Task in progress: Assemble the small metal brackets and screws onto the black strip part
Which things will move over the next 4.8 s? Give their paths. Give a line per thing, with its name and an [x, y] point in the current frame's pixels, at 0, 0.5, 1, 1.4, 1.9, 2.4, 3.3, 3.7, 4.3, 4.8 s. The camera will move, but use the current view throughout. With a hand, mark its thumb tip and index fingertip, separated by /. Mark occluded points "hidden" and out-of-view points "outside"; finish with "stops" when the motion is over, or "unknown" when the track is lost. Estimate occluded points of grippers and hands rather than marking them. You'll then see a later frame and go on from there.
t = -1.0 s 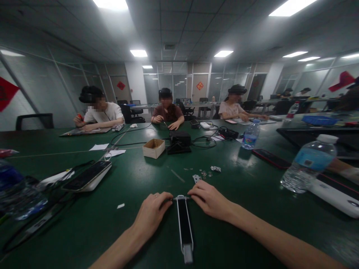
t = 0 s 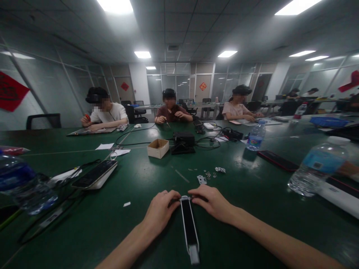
right hand: [194, 200]/[188, 194] [203, 187]/[197, 181] [217, 175]/[214, 176] [216, 176]/[215, 177] [216, 176]/[214, 176] [215, 173]/[214, 175] [197, 196]/[191, 194] [199, 200]/[193, 198] stops

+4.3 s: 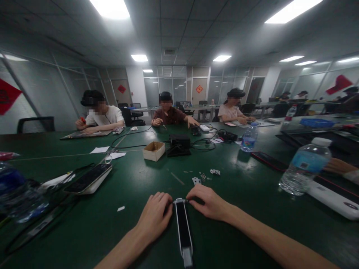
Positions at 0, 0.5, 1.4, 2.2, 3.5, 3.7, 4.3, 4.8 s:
right hand: [192, 202]/[187, 201] [191, 202]/[189, 202] [194, 202]/[196, 203] [201, 208]/[201, 208] [188, 206]/[186, 200] stops

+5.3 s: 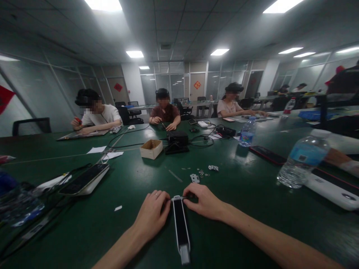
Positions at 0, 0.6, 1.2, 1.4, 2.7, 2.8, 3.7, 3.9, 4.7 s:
right hand: [185, 201]/[184, 199] [187, 200]/[184, 194] [210, 175]/[206, 175] [210, 176]/[210, 178] [213, 183]/[212, 186] [213, 183]/[212, 186] [206, 189]/[204, 188] [196, 192]/[192, 190] [188, 201]/[185, 198]

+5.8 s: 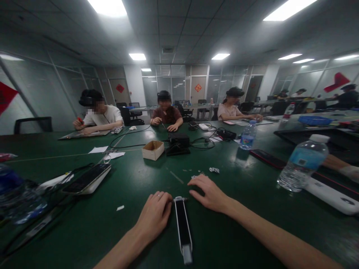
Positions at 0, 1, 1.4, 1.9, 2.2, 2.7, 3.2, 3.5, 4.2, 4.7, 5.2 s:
left hand: [168, 203]/[172, 205] [168, 204]/[172, 204] [170, 201]/[173, 199] [173, 204]/[175, 207] [165, 202]/[167, 205] [165, 201]/[168, 202] [169, 204]/[173, 203] [167, 204]/[174, 201] [167, 206]/[174, 201] [171, 204]/[174, 201] [179, 213]/[180, 214]
right hand: [192, 191]/[188, 186] [204, 175]/[203, 177] [188, 195]/[187, 198] [183, 205]/[183, 205] [191, 200]/[189, 199] [190, 200]/[187, 201] [189, 200]/[186, 200] [205, 177]/[201, 174] [204, 179]/[202, 179] [195, 186]/[191, 188] [183, 209]/[181, 213]

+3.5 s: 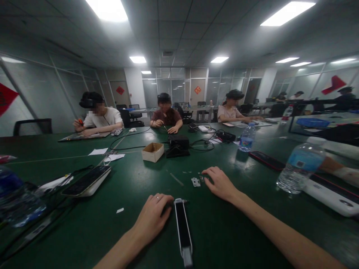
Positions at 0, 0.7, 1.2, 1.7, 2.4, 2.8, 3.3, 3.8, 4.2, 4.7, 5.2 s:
left hand: [167, 207]/[174, 203] [167, 208]/[174, 203] [171, 207]/[174, 204] [179, 215]/[180, 216] [167, 204]/[169, 204] [170, 208]/[173, 206] [172, 212]/[174, 203] [169, 209]/[173, 202] [169, 209]/[173, 203] [171, 212]/[174, 204] [171, 214]/[174, 204]
right hand: [205, 179]/[201, 176] [204, 181]/[202, 181] [195, 188]/[191, 189] [183, 211]/[181, 216] [193, 199]/[189, 200] [189, 203]/[187, 206] [203, 180]/[198, 179] [206, 176]/[201, 173] [202, 177]/[201, 178] stops

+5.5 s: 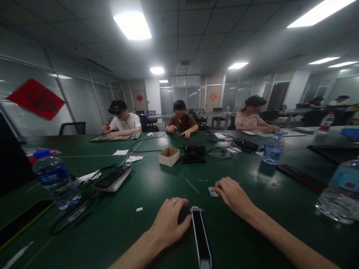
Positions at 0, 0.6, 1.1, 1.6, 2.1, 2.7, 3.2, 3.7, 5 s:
left hand: [188, 216]/[189, 206] [201, 221]/[201, 222] [184, 211]/[188, 213] [183, 210]/[186, 213] [184, 208]/[186, 212] [186, 211]/[188, 211] [186, 211]/[187, 212] [186, 210]/[188, 212] [184, 213]/[186, 213]
right hand: [216, 188]/[216, 191] [199, 219]/[200, 226] [206, 210]/[201, 211] stops

